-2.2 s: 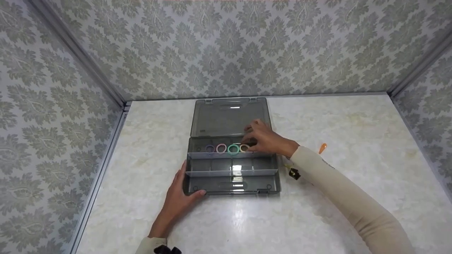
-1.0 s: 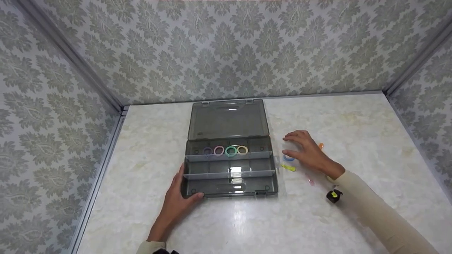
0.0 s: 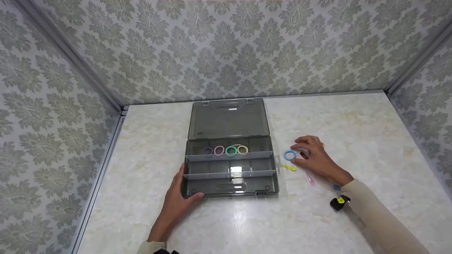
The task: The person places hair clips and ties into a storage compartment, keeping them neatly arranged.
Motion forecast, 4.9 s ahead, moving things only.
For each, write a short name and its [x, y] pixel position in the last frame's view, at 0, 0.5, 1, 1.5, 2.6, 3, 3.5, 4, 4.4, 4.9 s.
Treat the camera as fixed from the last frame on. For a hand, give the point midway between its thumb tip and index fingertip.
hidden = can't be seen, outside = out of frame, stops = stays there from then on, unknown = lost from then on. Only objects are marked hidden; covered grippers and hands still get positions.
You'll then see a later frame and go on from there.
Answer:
blue hair tie: [290, 155] [290, 152] [285, 140] [272, 136] [255, 147] [251, 148] stops
right hand: [286, 153] [287, 151] [282, 140] [270, 137] [253, 146] [249, 147] [253, 143] [277, 140] [300, 144] [318, 156]

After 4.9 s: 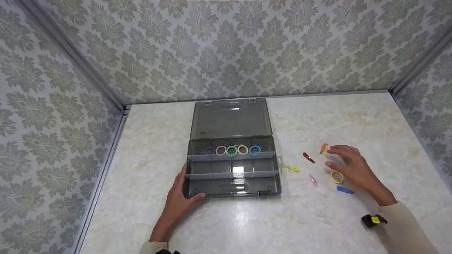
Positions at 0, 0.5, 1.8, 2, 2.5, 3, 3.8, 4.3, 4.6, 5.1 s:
yellow hair tie: [336, 176] [336, 176] [336, 176] [334, 168] [312, 152] [294, 143] [273, 142] [270, 145] [270, 148] [271, 151]
right hand: [321, 156] [326, 167] [330, 174] [328, 167] [306, 152] [288, 144] [267, 144] [262, 146] [261, 144] [265, 146]

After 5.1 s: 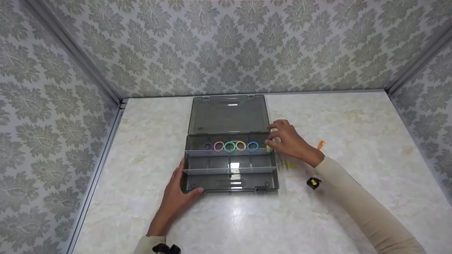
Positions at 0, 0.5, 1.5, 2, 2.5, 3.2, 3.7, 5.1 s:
yellow hair tie: [268, 147] [268, 147] [268, 137] [263, 144] stops
dark red hair clip: [305, 154] [305, 154] [305, 154] [305, 154] [305, 154] [305, 154] [305, 153] [285, 138]
right hand: [262, 142] [261, 139] [266, 141] [260, 143] [279, 133] [303, 148] [299, 153] [277, 140]

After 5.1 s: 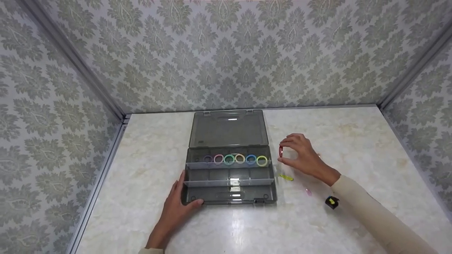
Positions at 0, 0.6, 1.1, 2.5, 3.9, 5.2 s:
dark red hair clip: [281, 151] [253, 152] [236, 158] [205, 169] [201, 176] [201, 176]
right hand: [274, 152] [247, 153] [231, 157] [200, 169] [210, 171] [295, 148]

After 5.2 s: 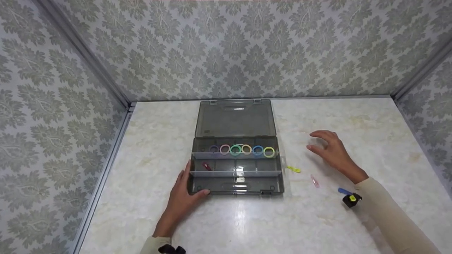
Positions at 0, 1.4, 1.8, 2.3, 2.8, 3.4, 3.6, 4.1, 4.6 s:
orange hair clip: hidden [325, 150] [321, 148] [299, 138] [286, 135] [268, 140] [262, 141] [248, 146] [236, 150]
right hand: [304, 140] [319, 151] [314, 147] [293, 138] [279, 135] [262, 140] [256, 141] [242, 145] [230, 151]

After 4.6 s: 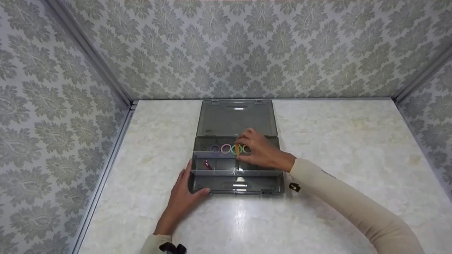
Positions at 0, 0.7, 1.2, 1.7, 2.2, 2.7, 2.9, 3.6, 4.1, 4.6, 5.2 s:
orange hair clip: [237, 150] [223, 157] [218, 162] stops
yellow hair clip: [294, 169] [294, 169] [294, 169] [294, 169] [294, 169] [294, 169] [294, 169] [294, 169] [295, 169] [295, 169] [295, 155]
right hand: [232, 150] [219, 158] [214, 163] [212, 165] [227, 159] [256, 154] [268, 155] [294, 168] [294, 171] [294, 171] [294, 157]

